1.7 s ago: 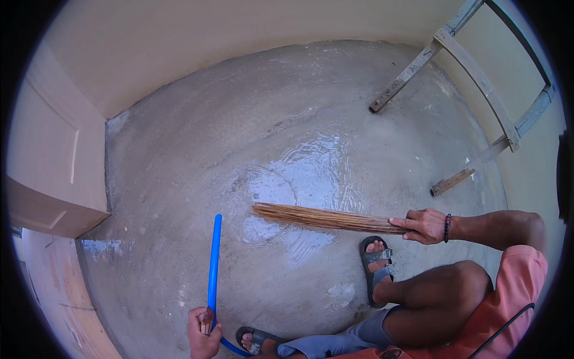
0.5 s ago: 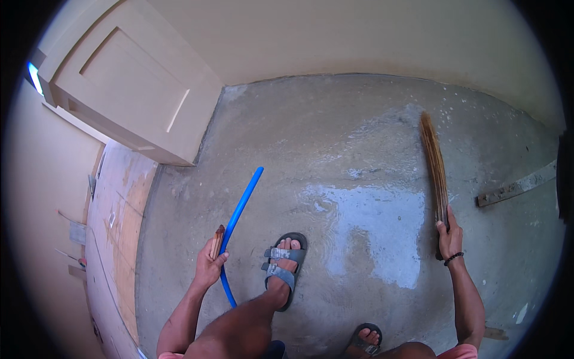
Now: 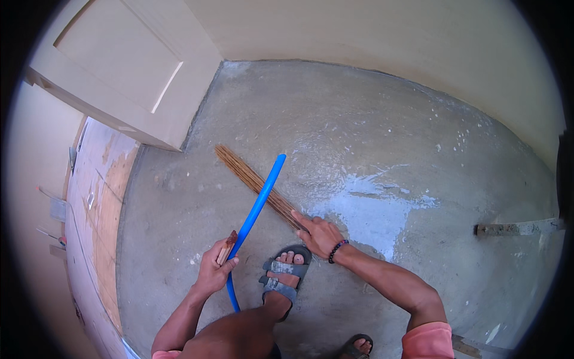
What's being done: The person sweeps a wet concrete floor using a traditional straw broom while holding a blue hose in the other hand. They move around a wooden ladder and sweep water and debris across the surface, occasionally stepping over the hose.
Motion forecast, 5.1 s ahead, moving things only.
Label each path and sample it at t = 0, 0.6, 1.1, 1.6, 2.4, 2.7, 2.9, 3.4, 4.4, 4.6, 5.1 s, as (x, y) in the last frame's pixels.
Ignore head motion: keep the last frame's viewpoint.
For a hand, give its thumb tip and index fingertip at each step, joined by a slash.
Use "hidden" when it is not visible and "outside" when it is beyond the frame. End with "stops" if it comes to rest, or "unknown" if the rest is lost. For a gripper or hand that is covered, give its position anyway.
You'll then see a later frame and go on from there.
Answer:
straw broom: (267, 192) (442, 202) (278, 128) (416, 160) (482, 211) (439, 207) (429, 227) (386, 191) (444, 192) (388, 262) (414, 276)
blue hose: (247, 226) (251, 216) (243, 198) (284, 197) (337, 210) (345, 217) (350, 222) (353, 231) (350, 238) (359, 244) (372, 254)
short wooden stick: (226, 250) (236, 229) (222, 219) (255, 211) (299, 220) (308, 226) (312, 231) (313, 241) (308, 246) (319, 250) (335, 260)
left hand: (237, 260)/(234, 241) (244, 240)/(243, 222) (238, 228)/(234, 213) (261, 222)/(266, 206) (299, 230)/(312, 219) (306, 235)/(316, 226) (310, 238)/(321, 231) (313, 245)/(322, 238) (311, 249)/(317, 245) (316, 255)/(331, 248) (329, 266)/(346, 262)
right hand: (301, 234)/(296, 212) (422, 225)/(433, 218) (286, 170)/(294, 147) (409, 187)/(420, 179) (467, 239)/(479, 228) (427, 262)/(440, 243) (425, 275)/(435, 257) (386, 247)/(395, 224) (433, 251)/(446, 232) (399, 309)/(407, 290) (406, 332)/(420, 315)

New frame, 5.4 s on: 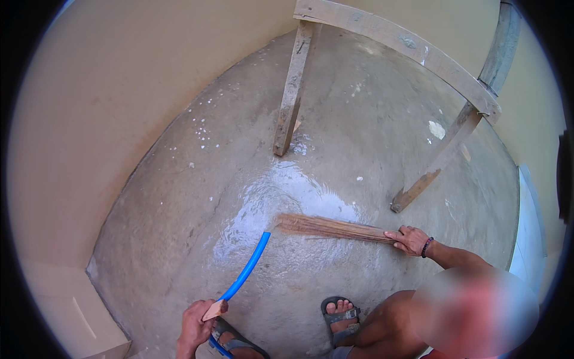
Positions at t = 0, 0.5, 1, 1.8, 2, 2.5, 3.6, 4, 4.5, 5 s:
straw broom: (341, 230) (347, 209) (337, 134) (289, 100) (300, 111) (301, 125) (336, 139) (343, 79) (262, 138) (323, 77)
blue hose: (236, 286) (212, 282) (244, 244) (239, 207) (242, 196) (253, 163) (253, 142) (239, 140) (214, 150) (207, 146)
short wooden stick: (213, 311) (197, 305) (230, 270) (236, 228) (237, 215) (243, 180) (243, 156) (234, 156) (208, 166) (204, 161)
left hand: (215, 319)/(220, 307) (202, 319)/(199, 304) (235, 277)/(232, 264) (246, 231)/(237, 222) (243, 222)/(237, 205) (241, 190)/(245, 171) (237, 165)/(246, 147) (232, 165)/(232, 146) (205, 175)/(206, 155) (203, 173)/(202, 151)
right hand: (395, 245)/(384, 232) (379, 248)/(377, 230) (352, 161)/(354, 146) (329, 117)/(323, 104) (346, 121)/(340, 110) (359, 135)/(351, 123) (380, 143)/(373, 130) (371, 102)/(375, 108) (301, 127)/(305, 129) (342, 100)/(342, 94)

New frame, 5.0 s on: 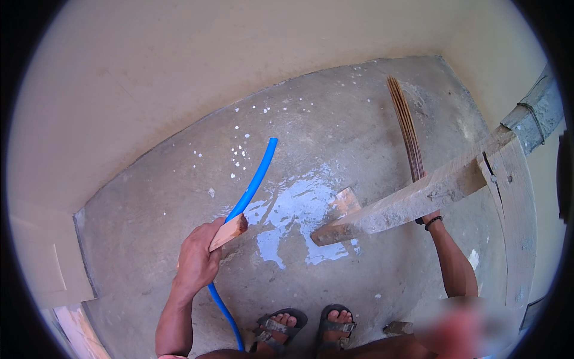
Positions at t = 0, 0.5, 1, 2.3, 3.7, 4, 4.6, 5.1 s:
straw broom: (412, 148) (323, 140) (404, 128) (452, 175) (421, 144) (353, 148) (300, 138) (415, 113)
blue hose: (235, 212) (238, 223) (249, 222) (290, 218) (270, 224) (244, 251) (251, 255) (274, 240)
short wooden stick: (224, 234) (229, 246) (239, 243) (269, 236) (251, 242) (227, 274) (232, 279) (257, 258)
left hand: (218, 248)/(225, 221) (222, 255)/(230, 228) (230, 254)/(237, 227) (259, 247)/(278, 227) (248, 249)/(261, 224) (222, 277)/(234, 250) (225, 284)/(238, 254) (247, 265)/(264, 241)
right hand: (415, 191)/(418, 180) (353, 165)/(349, 150) (415, 164)/(419, 152) (448, 191)/(457, 182) (417, 183)/(420, 170) (388, 193)/(386, 170) (332, 171)/(326, 151) (417, 140)/(423, 125)

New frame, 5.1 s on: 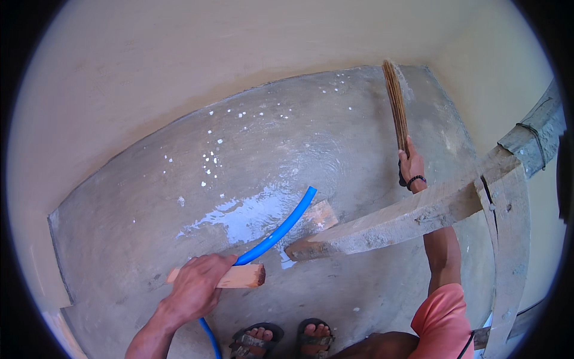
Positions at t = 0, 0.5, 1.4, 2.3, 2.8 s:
straw broom: (400, 124) (425, 145) (415, 195) outside hidden
blue hose: (247, 258) (249, 248) (225, 279) outside outside
short wooden stick: (229, 276) (232, 271) (208, 304) outside outside
left hand: (219, 283)/(236, 259) (220, 280)/(234, 258) (197, 310)/(206, 282) outside outside
right hand: (401, 152)/(408, 136) (428, 163)/(433, 151) (401, 241)/(412, 228) unknown

